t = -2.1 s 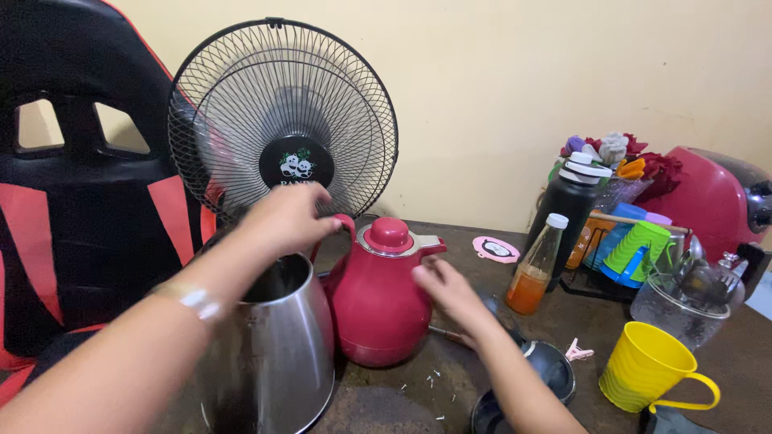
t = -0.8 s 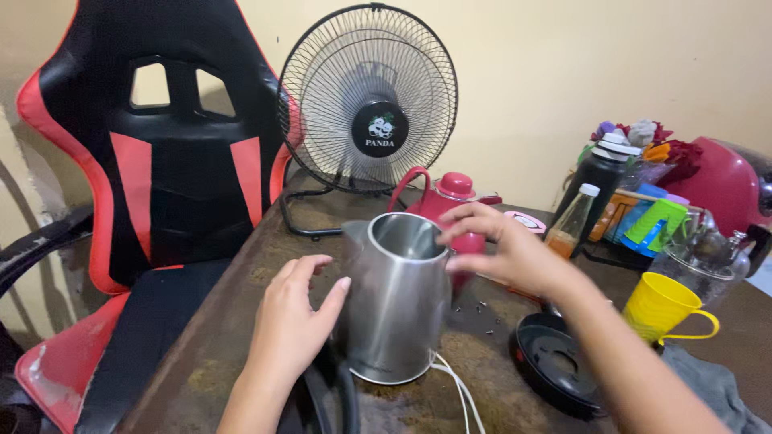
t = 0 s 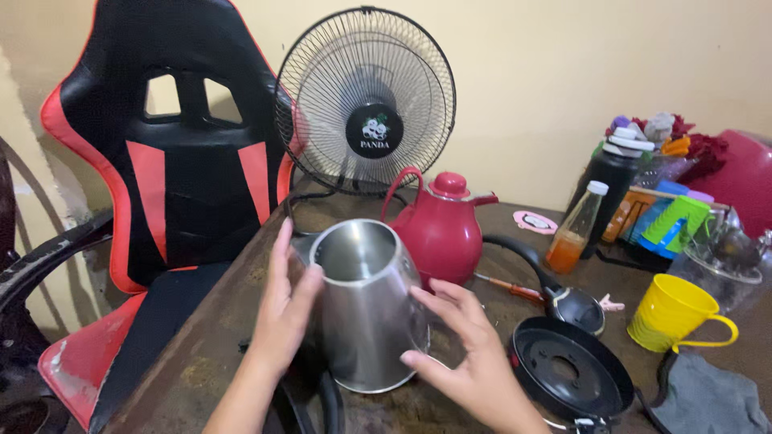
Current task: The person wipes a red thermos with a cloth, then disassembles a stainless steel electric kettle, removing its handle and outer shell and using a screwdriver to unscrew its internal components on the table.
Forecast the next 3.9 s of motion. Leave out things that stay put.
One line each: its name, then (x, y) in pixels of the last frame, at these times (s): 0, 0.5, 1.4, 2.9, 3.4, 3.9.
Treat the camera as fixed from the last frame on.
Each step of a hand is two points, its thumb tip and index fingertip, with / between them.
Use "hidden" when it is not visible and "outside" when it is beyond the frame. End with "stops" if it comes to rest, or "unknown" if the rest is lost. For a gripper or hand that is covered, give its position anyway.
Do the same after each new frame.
stainless steel kettle body: (365, 309) (374, 310) (383, 331) (387, 318) (389, 332) (387, 294)
black plastic kettle handle: (311, 395) (311, 395) (311, 395) (294, 394) (540, 347) (496, 405)
left hand: (321, 273)/(298, 231) (375, 310)/(354, 294) (371, 303)/(345, 304) (374, 282)/(351, 289) (413, 310)/(373, 300) (431, 375)/(391, 357)
right hand: (409, 361)/(414, 296) (393, 359)/(410, 289) (402, 302)/(395, 275) outside (579, 359)/(583, 363) (481, 359)/(485, 320)

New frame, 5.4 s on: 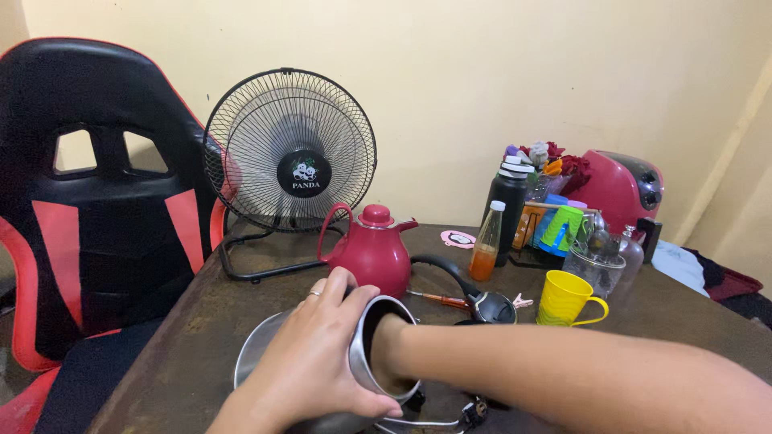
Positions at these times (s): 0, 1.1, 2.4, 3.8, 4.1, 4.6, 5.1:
stainless steel kettle body: (338, 368) (335, 368) (302, 362) (287, 307) (304, 330) (297, 326) (266, 337)
black plastic kettle handle: (406, 381) (406, 381) (406, 381) (406, 381) (394, 340) (443, 298) (475, 281)
left hand: (391, 411)/(377, 288) (379, 405)/(382, 289) outside/(290, 303) (346, 291)/(325, 255) (315, 282)/(281, 287) (237, 271)/(226, 298) (181, 281)/(196, 297)
right hand: (399, 408)/(367, 307) (399, 391)/(385, 291) (412, 426)/(370, 395) (380, 354)/(406, 319) (399, 354)/(402, 348) (441, 322)/(419, 305) (498, 298)/(456, 294)

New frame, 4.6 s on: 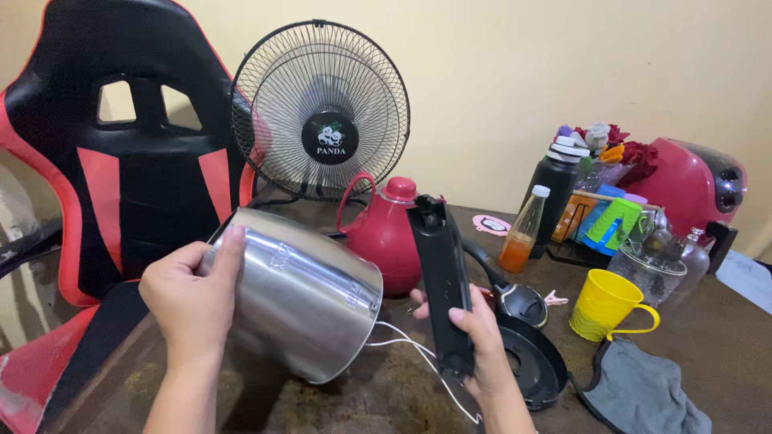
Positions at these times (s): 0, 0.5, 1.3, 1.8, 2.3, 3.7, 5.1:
stainless steel kettle body: (299, 295) (272, 302) (326, 324) (323, 337) (331, 326) (316, 350) (301, 323)
black plastic kettle handle: (442, 283) (499, 267) (477, 265) (361, 288) (439, 268) (320, 292) (307, 260)
left hand: (239, 230)/(229, 258) (189, 236)/(205, 254) (259, 238)/(261, 259) (281, 242)/(280, 278) (278, 244)/(276, 277) (275, 243)/(271, 291) (249, 254)/(245, 222)
right hand: (457, 311)/(435, 289) (527, 292)/(478, 282) (440, 313)/(459, 294) (391, 343)/(408, 301) (451, 302)/(435, 291) (360, 360)/(389, 276) (401, 346)/(396, 302)

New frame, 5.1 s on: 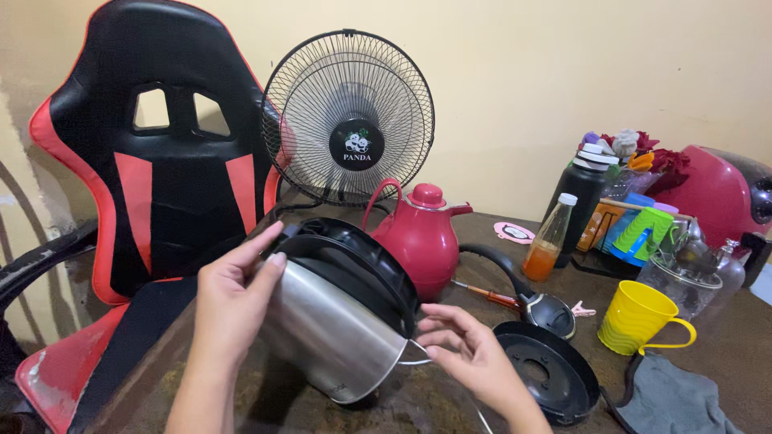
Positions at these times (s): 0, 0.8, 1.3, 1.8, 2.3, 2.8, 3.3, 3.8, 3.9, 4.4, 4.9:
stainless steel kettle body: (332, 328) (313, 335) (346, 348) (359, 346) (360, 326) (358, 328) (353, 325) (356, 312) (354, 309) (344, 300) (345, 298)
black plastic kettle handle: (352, 268) (331, 291) (377, 306) (409, 309) (425, 313) (418, 311) (407, 319) (407, 314) (408, 313) stops
kettle lid with curved black handle cover: (534, 305) (534, 305) (534, 305) (534, 305) (534, 305) (534, 305) (534, 305) (522, 283) (516, 279) (594, 244) (543, 307)
left hand: (283, 259)/(279, 227) (254, 266)/(257, 232) (317, 280)/(325, 241) (376, 307)/(342, 287) (400, 321)/(373, 295) (393, 315)/(364, 293) (385, 321)/(354, 290) (388, 314)/(356, 296) (389, 319)/(356, 299) (381, 309)/(352, 272) (381, 302)/(357, 263)
right hand: (430, 354)/(424, 310) (377, 368)/(394, 335) (398, 382)/(413, 310) (418, 350)/(421, 313) (415, 367)/(430, 358) (407, 371)/(426, 364) (400, 384)/(407, 363) (506, 278)/(532, 256) (499, 280)/(526, 251) (598, 238)/(599, 234) (570, 270)/(563, 239)

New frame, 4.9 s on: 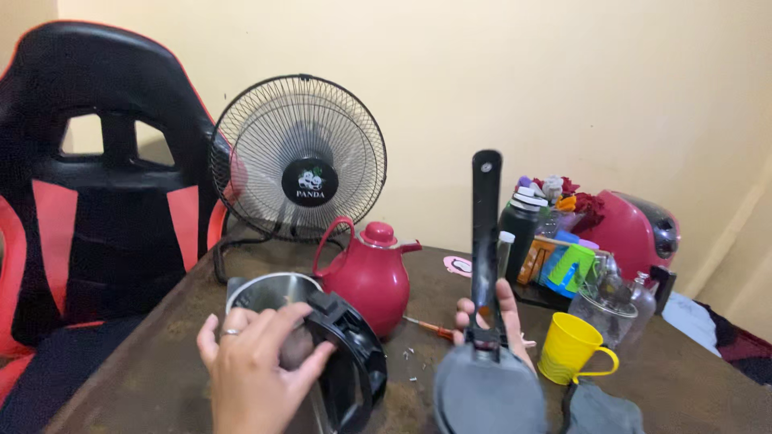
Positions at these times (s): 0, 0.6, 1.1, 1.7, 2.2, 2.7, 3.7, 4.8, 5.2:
stainless steel kettle body: (292, 344) (295, 350) (275, 375) (272, 374) (267, 379) (254, 391) (292, 362) (284, 382) (288, 378)
black plastic kettle handle: (353, 352) (356, 349) (327, 343) (324, 345) (326, 348) (307, 366) (379, 349) (352, 364) (352, 367)
kettle lid with curved black handle cover: (486, 344) (472, 362) (456, 357) (472, 247) (471, 279) (545, 297) (492, 348) stops
left hand: (330, 346)/(306, 307) (335, 348)/(312, 309) (299, 337)/(274, 312) (294, 339)/(267, 315) (298, 340)/(268, 316) (273, 344)/(246, 328) (295, 344)/(282, 332) (307, 358)/(299, 284) (329, 370)/(321, 296)
right hand: (509, 306)/(502, 277) (474, 314)/(478, 292) (438, 351)/(440, 263) (483, 307)/(490, 264) (519, 277)/(549, 242) (571, 323)/(592, 306) (382, 355)/(396, 311) (354, 381)/(356, 334) (347, 389)/(356, 335)

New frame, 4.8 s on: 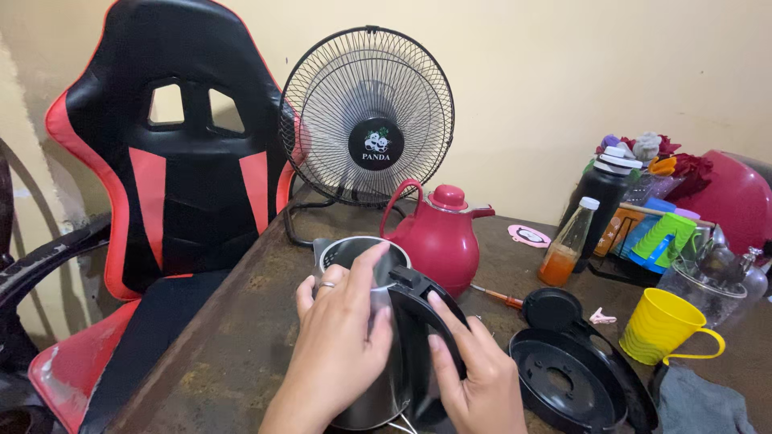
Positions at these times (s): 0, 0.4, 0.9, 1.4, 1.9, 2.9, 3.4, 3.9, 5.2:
stainless steel kettle body: (368, 338) (372, 334) (340, 337) (338, 342) (346, 337) (338, 333) (338, 329) (345, 325) (344, 323)
black plastic kettle handle: (432, 325) (432, 329) (382, 323) (371, 327) (387, 311) (370, 325) (374, 319) (377, 312) (374, 312)
left hand: (389, 316)/(380, 244) (410, 330)/(403, 256) (358, 301)/(333, 267) (359, 308)/(322, 291) (371, 290)/(348, 231) (352, 303)/(328, 273) (360, 294)/(335, 241) (359, 289)/(336, 257) (357, 291)/(350, 232)
right hand: (434, 343)/(436, 297) (426, 350)/(435, 298) (391, 416)/(408, 322) outside/(405, 327) (386, 393)/(406, 343) (368, 407)/(382, 357) (372, 399)/(386, 363) (378, 393)/(397, 347) (375, 400)/(393, 351)

